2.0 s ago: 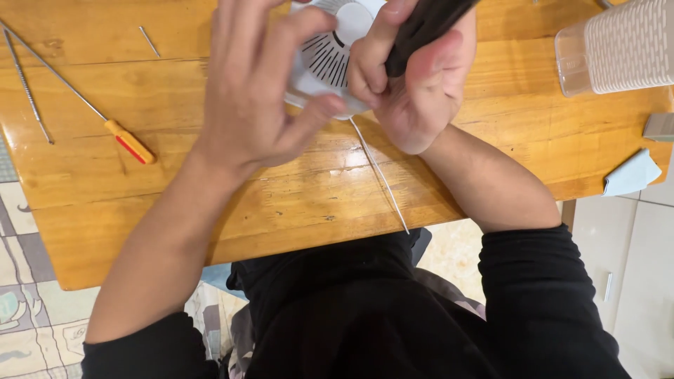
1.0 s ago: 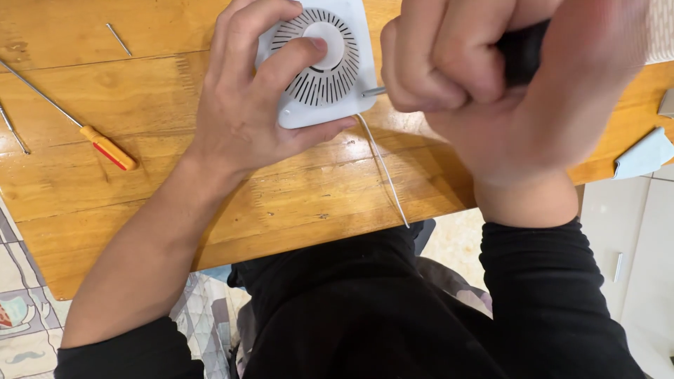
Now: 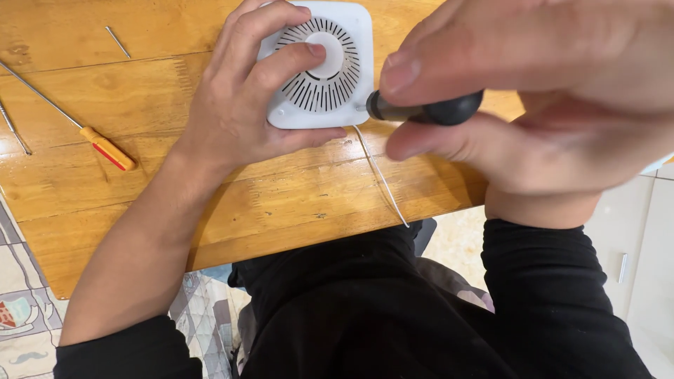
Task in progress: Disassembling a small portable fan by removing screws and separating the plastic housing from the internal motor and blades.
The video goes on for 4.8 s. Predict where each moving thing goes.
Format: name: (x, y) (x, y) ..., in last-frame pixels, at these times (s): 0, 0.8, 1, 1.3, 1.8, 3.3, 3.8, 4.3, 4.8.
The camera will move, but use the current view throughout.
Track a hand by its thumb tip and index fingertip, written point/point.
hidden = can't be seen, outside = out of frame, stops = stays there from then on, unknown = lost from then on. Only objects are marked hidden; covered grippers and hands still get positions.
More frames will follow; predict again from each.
black screwdriver handle: (430, 107) (433, 96) (434, 94) (423, 95) (389, 99) (388, 109) (421, 98) (436, 105) (441, 103)
metal screwdriver shaft: (361, 106) (362, 107) (362, 107) (363, 107) (366, 105) (377, 106) stops
left hand: (350, 137)/(315, 53) (349, 132)/(315, 49) (350, 132)/(315, 49) (349, 129)/(315, 48) (351, 130)/(315, 47) (355, 110)/(367, 88) (356, 116)/(358, 96) stops

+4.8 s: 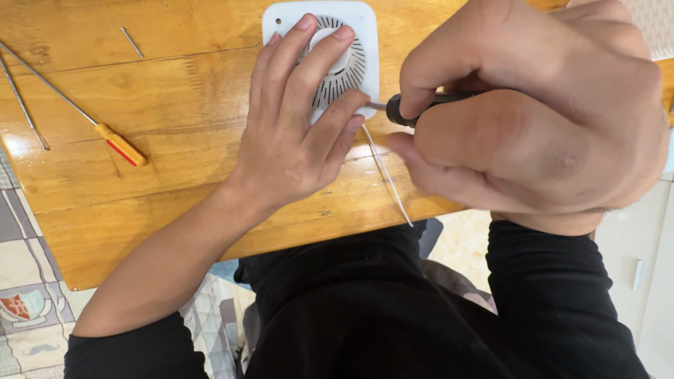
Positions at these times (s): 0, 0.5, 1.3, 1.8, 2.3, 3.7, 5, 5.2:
black screwdriver handle: (440, 100) (443, 102) (440, 108) (476, 97) (476, 103) (472, 106) (470, 114) (466, 118)
right hand: (399, 112)/(427, 145) (429, 92)/(438, 151) (437, 90)/(437, 144) (455, 99)/(458, 150) (470, 102)/(477, 147) (488, 120)/(504, 153) (511, 132)/(535, 159) (508, 133)/(531, 157)

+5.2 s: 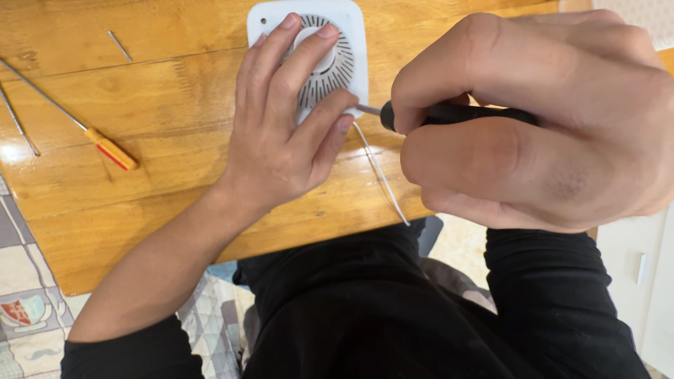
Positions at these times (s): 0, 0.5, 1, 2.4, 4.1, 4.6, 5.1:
black screwdriver handle: (458, 114) (457, 122) (555, 100) (418, 68) hidden hidden hidden
metal screwdriver shaft: (369, 109) (370, 109) (413, 96) hidden hidden hidden hidden
white slotted fan cover: (314, 61) (316, 60) (314, 66) (521, 12) stops
black square fan motor: hidden hidden hidden hidden (319, 74) (323, 111) (386, 64)
white fan base housing with cord: hidden hidden hidden (312, 131) (312, 128) (285, 135) (311, 125)
left hand: (347, 116)/(347, 96) (349, 116)/(347, 96) (353, 99)/(344, 99) (247, 71)/(216, 13) (285, 112)/(268, 11) (316, 113)/(288, 31) (307, 112)/(293, 38)
right hand: (500, 128)/(524, 153) (521, 142)/(547, 164) (521, 142)/(550, 161) (359, 70)/(382, 49) outside (323, 158)/(284, 54) (367, 109)/(365, 32)

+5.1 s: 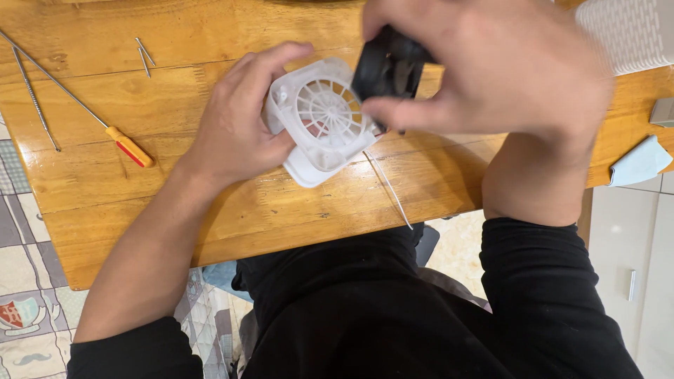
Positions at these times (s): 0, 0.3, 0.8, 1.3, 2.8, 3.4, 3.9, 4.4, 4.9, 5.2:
black screwdriver handle: hidden hidden hidden hidden (384, 78) (373, 75) (448, 7) (373, 85) (349, 93) (350, 93)
metal screwdriver shaft: hidden hidden hidden hidden (313, 93) (320, 88) (248, 20) (215, 46) (160, 88) (186, 97)
black square fan motor: (390, 72) (444, 56) (406, 74) (407, 76) (386, 36) stops
white fan base housing with cord: (321, 121) (326, 150) (334, 135) (338, 128) stops
left hand: (314, 115)/(305, 46) (313, 132)/(312, 102) (289, 120)/(271, 157) (275, 70)/(253, 109) (300, 104)/(294, 90) (307, 87)/(295, 91) (224, 40)/(239, 53) (235, 65)/(215, 32) (242, 97)/(234, 86) (259, 99)/(247, 89)
right hand: (371, 112)/(372, 41) (412, 79)/(448, 27) (382, 45)/(435, 40) (385, 53)/(414, 40) (363, 106)/(386, 66) (381, 89)/(369, 49) (440, 25)/(463, 6) (379, 92)/(371, 62) (354, 100)/(347, 75) (355, 100)/(347, 76)

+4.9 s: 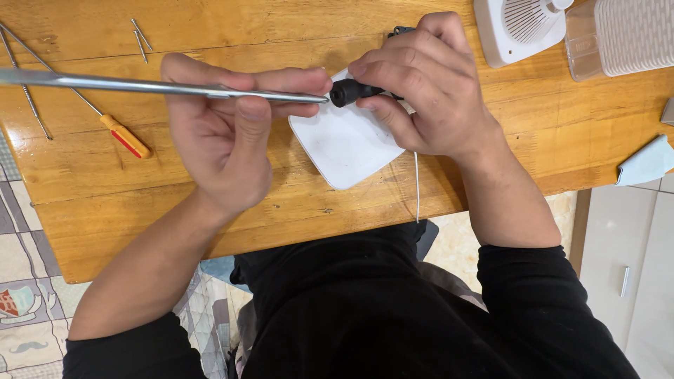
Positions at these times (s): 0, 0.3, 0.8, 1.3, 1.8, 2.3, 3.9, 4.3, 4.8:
black screwdriver handle: (360, 92) (361, 92) (360, 89) (376, 76) (375, 78) (369, 82) hidden hidden (432, 65)
metal screwdriver shaft: (163, 87) (191, 97) (263, 114) (272, 92) (288, 86) (300, 87) hidden (397, 60) (373, 97)
white fan base housing with cord: (347, 131) (347, 131) (347, 131) (347, 131) (347, 131) (347, 131) (329, 90) (301, 68) (305, 72)
left hand: (251, 98)/(242, 85) (269, 99)/(255, 87) (328, 104)/(317, 92) (215, 103)/(209, 94) (206, 88)/(217, 88) (244, 81)/(247, 92) (338, 155)/(333, 49) (342, 123)/(339, 56) (339, 106)/(336, 62)
right hand: (365, 100)/(359, 73) (367, 100)/(358, 74) (372, 100)/(359, 73) (393, 90)/(377, 57) (389, 91)/(376, 57) (381, 100)/(372, 62) unknown

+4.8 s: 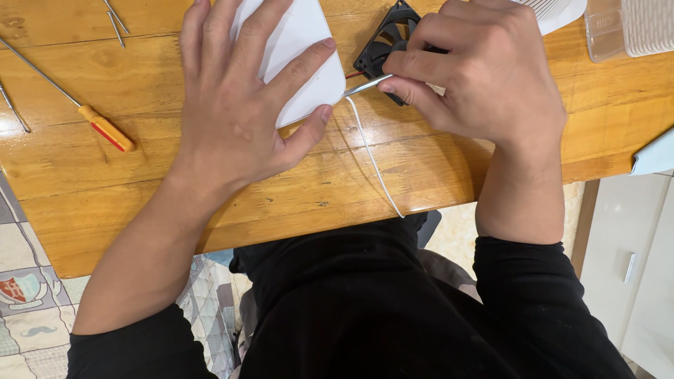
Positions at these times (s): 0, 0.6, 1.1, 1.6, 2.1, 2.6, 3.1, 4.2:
black screwdriver handle: (434, 48) (493, 34) (502, 27) (494, 32) (482, 50) (493, 32) (481, 22) (513, 38)
metal screwdriver shaft: (369, 85) (364, 94) (363, 98) (356, 76) (359, 80) (360, 87) (360, 93) (368, 93)
white fan base housing with cord: (292, 59) (293, 67) (294, 71) (310, 85) (311, 88) (320, 97) (320, 91) (306, 80)
left hand: (331, 96)/(327, 47) (336, 98)/(333, 51) (343, 109)/(343, 60) (356, 124)/(353, 59) (354, 134)/(343, 51) (355, 147)/(355, 65) (359, 141)/(341, 60) (352, 121)/(316, 48)
right hand: (377, 75)/(390, 71) (371, 86)/(391, 82) (360, 93)/(389, 85) (357, 72)/(375, 69) (370, 78)/(357, 63) (367, 54)/(380, 67) (363, 76)/(366, 78) (354, 100)/(382, 88)

